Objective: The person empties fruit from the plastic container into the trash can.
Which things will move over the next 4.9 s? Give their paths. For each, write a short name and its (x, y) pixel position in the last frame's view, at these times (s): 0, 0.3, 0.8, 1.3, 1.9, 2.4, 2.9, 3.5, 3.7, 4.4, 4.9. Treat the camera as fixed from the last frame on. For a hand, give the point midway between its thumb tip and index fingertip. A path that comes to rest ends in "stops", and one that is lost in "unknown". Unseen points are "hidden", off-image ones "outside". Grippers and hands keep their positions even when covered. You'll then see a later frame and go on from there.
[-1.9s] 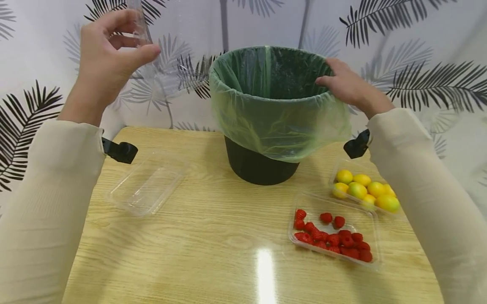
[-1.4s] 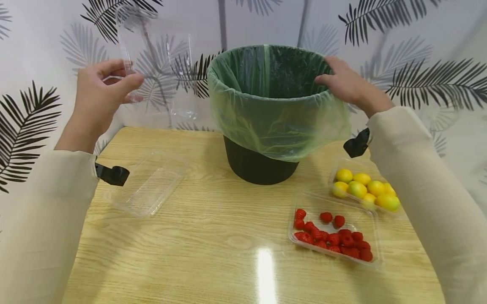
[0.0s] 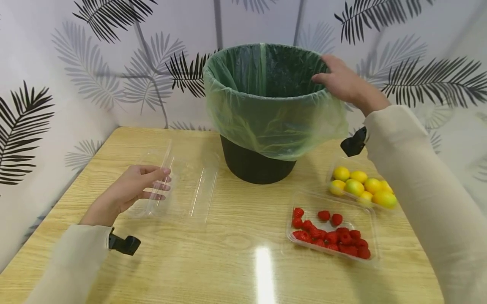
empty clear plastic tray: (185, 184) (192, 196) (198, 205) stops
left hand: (177, 169) (187, 178) (194, 185) (194, 192) (191, 192) (188, 182) (183, 156) (186, 97) (190, 82) (221, 54) (234, 59)

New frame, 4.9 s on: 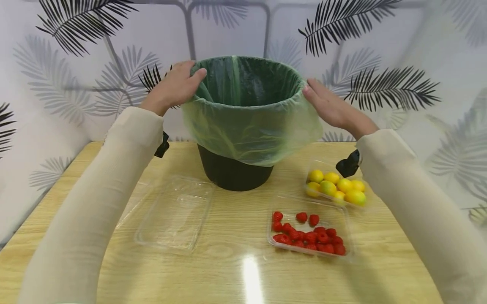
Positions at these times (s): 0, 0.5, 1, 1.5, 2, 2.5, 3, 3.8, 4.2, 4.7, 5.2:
small clear plastic lemon tray: (336, 183) (336, 183) (336, 183) (336, 183) (333, 186) (332, 190) (326, 183) (332, 159) (335, 145) (354, 109) (352, 76)
bunch of yellow lemons: (335, 187) (335, 187) (335, 187) (335, 187) (332, 190) (331, 194) (323, 187) (328, 160) (331, 146) (350, 110) (349, 75)
right hand: (303, 88) (326, 115) (326, 143) (325, 163) (328, 176) (328, 182) (325, 176) unknown

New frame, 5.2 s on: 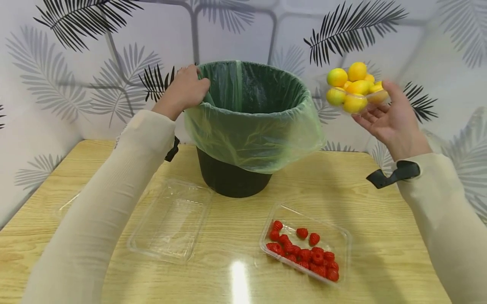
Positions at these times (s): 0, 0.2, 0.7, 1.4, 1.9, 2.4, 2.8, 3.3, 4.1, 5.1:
small clear plastic lemon tray: (358, 88) (351, 82) (340, 68) (303, 54) (297, 56) (292, 57) (293, 56) (293, 57) (293, 58) (349, 52)
bunch of yellow lemons: (355, 87) (349, 81) (338, 67) (298, 62) (289, 69) (295, 62) (294, 61) (274, 93) hidden hidden
left hand: (206, 79) (206, 78) (206, 78) (204, 78) (204, 79) (204, 79) (204, 79) (204, 80) (204, 79) (216, 78)
right hand: (367, 91) (363, 83) (353, 68) (311, 63) (304, 66) (300, 67) (298, 69) (297, 70) (297, 68) (349, 66)

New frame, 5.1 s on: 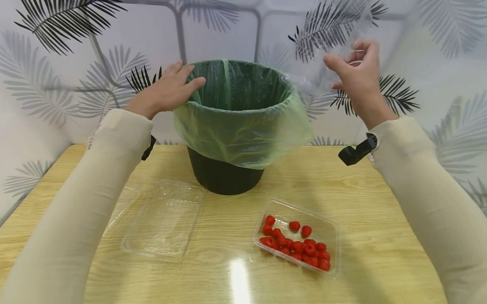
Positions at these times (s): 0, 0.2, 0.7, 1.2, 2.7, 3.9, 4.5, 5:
small clear plastic lemon tray: (330, 49) (340, 52) (362, 65) (349, 100) (314, 171) (308, 173) stops
right hand: (331, 62) (339, 66) (358, 77) (357, 109) (323, 167) (317, 199) (304, 213) (298, 218)

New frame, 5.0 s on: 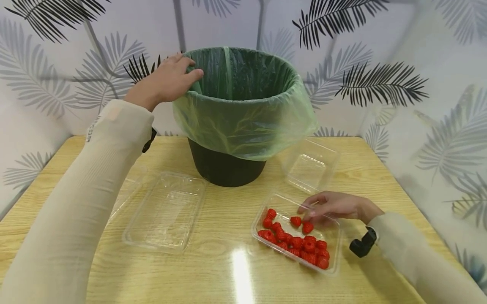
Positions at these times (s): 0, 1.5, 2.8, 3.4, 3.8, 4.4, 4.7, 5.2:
clear plastic strawberry tray: (298, 233) (294, 238) (304, 243) (309, 229) (318, 204) (330, 168) (337, 159) (352, 139)
bunch of red strawberries: (294, 238) (289, 244) (295, 248) (297, 231) (307, 210) (323, 167) (333, 158) (346, 139)
right hand: (301, 210) (298, 216) (301, 219) (309, 209) (320, 193) (343, 171) (349, 162) (360, 140)

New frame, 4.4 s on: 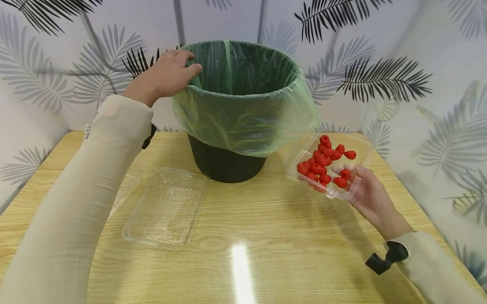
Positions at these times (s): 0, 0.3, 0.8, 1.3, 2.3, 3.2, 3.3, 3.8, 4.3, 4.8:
clear plastic strawberry tray: (332, 165) (339, 156) (354, 135) (364, 107) (353, 66) (323, 43) (319, 41) (297, 36) (283, 38) (278, 42)
bunch of red strawberries: (324, 163) (334, 154) (348, 135) (357, 108) (348, 71) (319, 49) (314, 48) (290, 49) (276, 51) (269, 59)
right hand: (345, 167) (351, 158) (362, 136) (367, 105) (362, 71) (339, 43) (334, 40) (308, 40) (295, 44) (289, 49)

